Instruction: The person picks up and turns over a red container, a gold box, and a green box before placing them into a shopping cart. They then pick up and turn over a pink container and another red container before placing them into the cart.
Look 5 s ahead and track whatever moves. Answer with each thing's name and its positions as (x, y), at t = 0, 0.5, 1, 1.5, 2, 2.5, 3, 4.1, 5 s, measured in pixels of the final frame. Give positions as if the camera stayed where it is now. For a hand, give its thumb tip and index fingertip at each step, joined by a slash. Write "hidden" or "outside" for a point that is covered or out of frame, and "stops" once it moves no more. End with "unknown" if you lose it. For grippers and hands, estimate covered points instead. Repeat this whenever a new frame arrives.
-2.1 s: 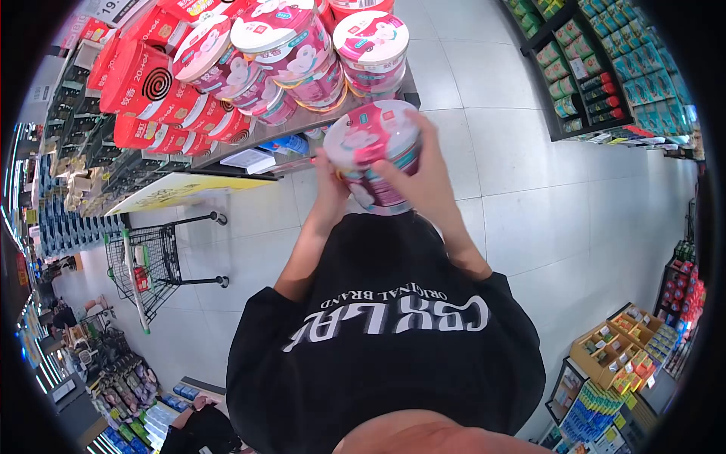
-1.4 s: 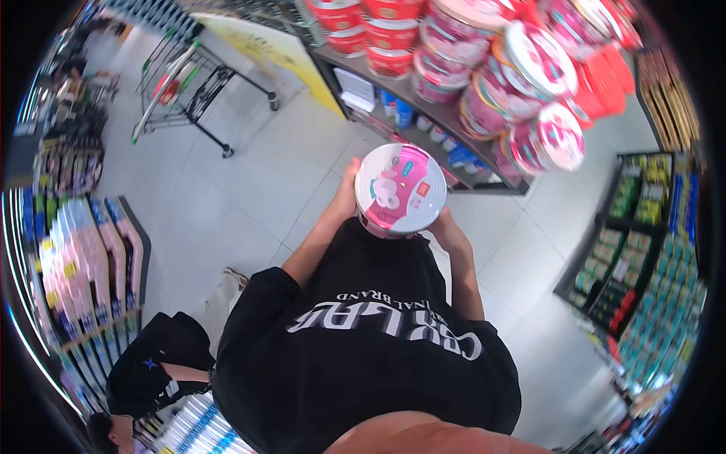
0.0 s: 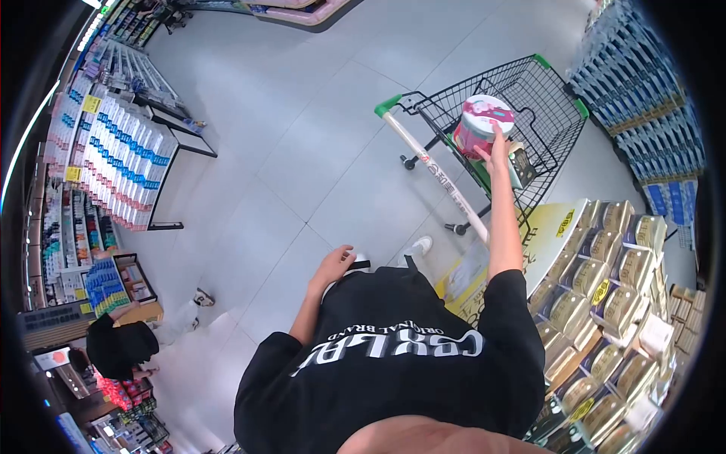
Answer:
shopping cart with green trim: (493, 142) (505, 138) (515, 152) (516, 150) (516, 150) (516, 150) (516, 150) (516, 150) (516, 138)
dark green box: (521, 167) (521, 167) (515, 171) (507, 268) (541, 428) (536, 416) (533, 419) hidden hidden
gold box: hidden (504, 164) (504, 164) (504, 164) (503, 177) (503, 176) (497, 178) (603, 371) hidden
left hand: (354, 256)/(351, 248) (453, 164)/(453, 159) (500, 177)/(526, 171) (479, 256)/(518, 255) (487, 184)/(509, 170) (484, 185)/(508, 165) (483, 183)/(505, 166) (499, 121)/(500, 94) (467, 108)/(466, 114)
right hand: (494, 122)/(497, 125) (461, 213)/(471, 202) (460, 214)/(473, 210) (509, 286)/(527, 292) (538, 426)/(552, 441) (524, 407)/(545, 415) (514, 363)/(532, 371) (599, 364)/(612, 379) (463, 194)/(467, 198)

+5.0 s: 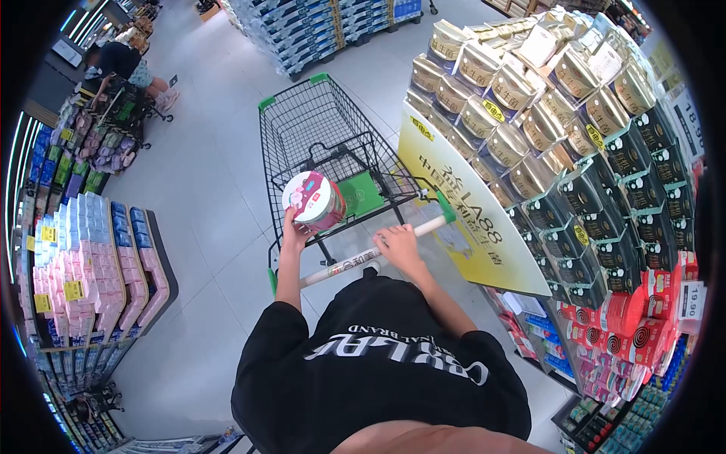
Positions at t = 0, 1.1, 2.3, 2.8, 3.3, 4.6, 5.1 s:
pink tub with white lid: (312, 201) (416, 265) (456, 415) (503, 424) (544, 419) (627, 395) (627, 395)
shopping cart with green trim: (335, 170) (394, 236) stops
left hand: (296, 207)/(300, 207) (375, 229)/(394, 224) (486, 412)/(477, 419) (530, 421)/(521, 428) (568, 407)/(560, 415) (549, 420)/(550, 409) (451, 415)/(444, 406)
right hand: (376, 239)/(380, 235) (441, 248)/(429, 236) (437, 451)/(465, 451) (489, 451)/(506, 445) (536, 442)/(547, 433) (566, 424)/(566, 420) (536, 400)/(529, 400)

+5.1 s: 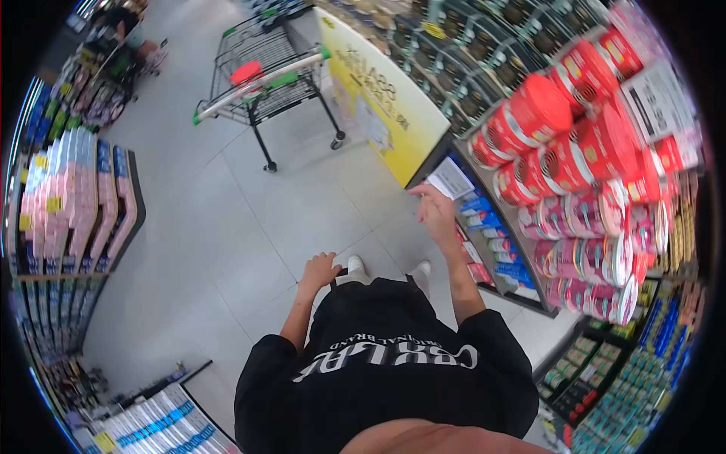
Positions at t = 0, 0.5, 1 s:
shopping cart with green trim: (267, 74) (267, 74) (253, 51)
left hand: (340, 267)/(332, 255) (288, 214)/(283, 211) (246, 69)/(238, 62)
right hand: (425, 201)/(410, 194) (266, 107)/(260, 89) (263, 88)/(263, 79)

